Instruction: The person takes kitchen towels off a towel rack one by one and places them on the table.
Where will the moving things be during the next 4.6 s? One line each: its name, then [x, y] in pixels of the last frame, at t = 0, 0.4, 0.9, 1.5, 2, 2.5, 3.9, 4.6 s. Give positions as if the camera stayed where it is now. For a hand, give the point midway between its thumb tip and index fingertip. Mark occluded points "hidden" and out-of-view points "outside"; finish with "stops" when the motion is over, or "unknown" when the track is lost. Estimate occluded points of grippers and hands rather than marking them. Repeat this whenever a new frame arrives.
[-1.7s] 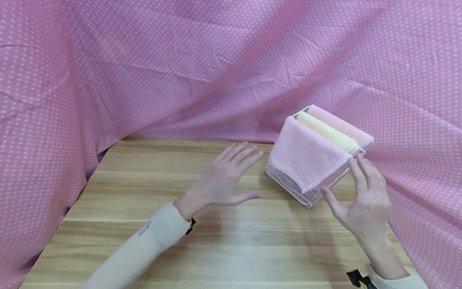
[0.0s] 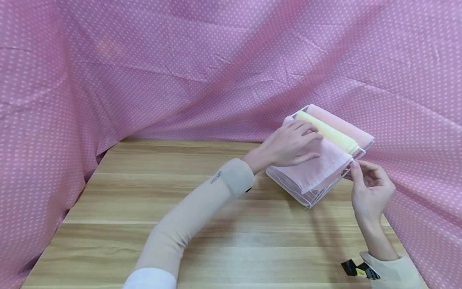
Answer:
folded pink towel: [313, 165] [310, 156] [307, 153] [308, 152] [305, 142] [302, 129] [287, 105] [235, 112]
left hand: [316, 147] [315, 140] [315, 140] [315, 138] [313, 131] [312, 121] [294, 89] [245, 89]

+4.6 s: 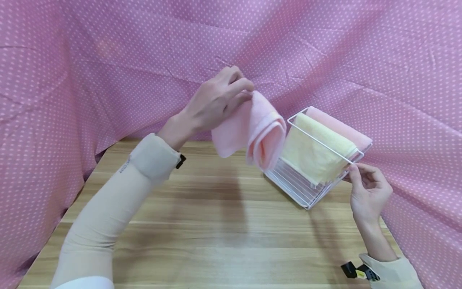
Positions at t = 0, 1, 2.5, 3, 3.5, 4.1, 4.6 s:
folded pink towel: [251, 130] [241, 176] [275, 199] [255, 181] [248, 176] [245, 179] [252, 185]
left hand: [249, 95] [217, 147] [242, 165] [242, 159] [238, 158] stops

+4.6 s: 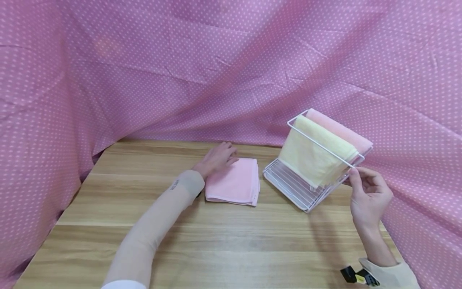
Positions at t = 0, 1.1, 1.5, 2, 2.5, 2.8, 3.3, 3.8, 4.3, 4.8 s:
left hand: [235, 157] [280, 138] [304, 136] [318, 137] [321, 132] [323, 132] [323, 134] [324, 135] [324, 133] [325, 131]

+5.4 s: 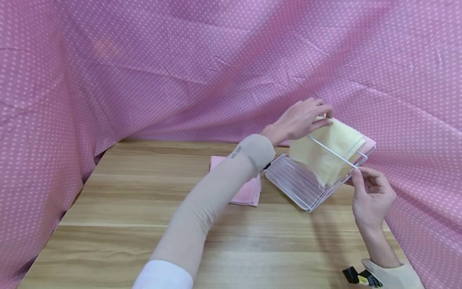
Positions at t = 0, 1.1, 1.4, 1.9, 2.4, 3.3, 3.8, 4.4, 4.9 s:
folded yellow towel: [328, 149] [331, 133] [331, 126] [328, 116] [320, 110] [296, 104] [274, 111] [245, 123] [217, 134]
left hand: [327, 123] [325, 104] [321, 97] [314, 88] [306, 79] [287, 69] [267, 75] [235, 89] [208, 106]

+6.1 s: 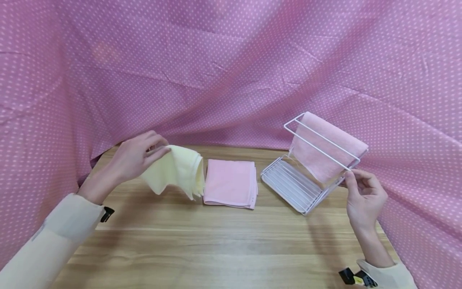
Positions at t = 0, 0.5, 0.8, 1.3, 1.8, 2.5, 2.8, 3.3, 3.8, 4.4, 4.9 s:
folded yellow towel: hidden [171, 185] [168, 190] [169, 198] [174, 194] [179, 193] [179, 192] [174, 188] [176, 186] [175, 186] [175, 190]
left hand: [166, 149] [157, 163] [152, 170] [158, 175] [163, 167] [172, 162] [174, 161] [176, 159] [177, 157] [178, 159] [176, 154]

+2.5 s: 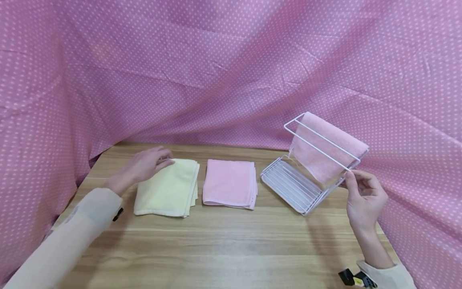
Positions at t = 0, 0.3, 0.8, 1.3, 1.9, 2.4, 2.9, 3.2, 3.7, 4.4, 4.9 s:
left hand: [170, 162] [173, 160] [175, 158] [176, 157] [177, 159] [175, 154] [197, 142] [218, 138] [260, 131] [325, 135] [333, 131]

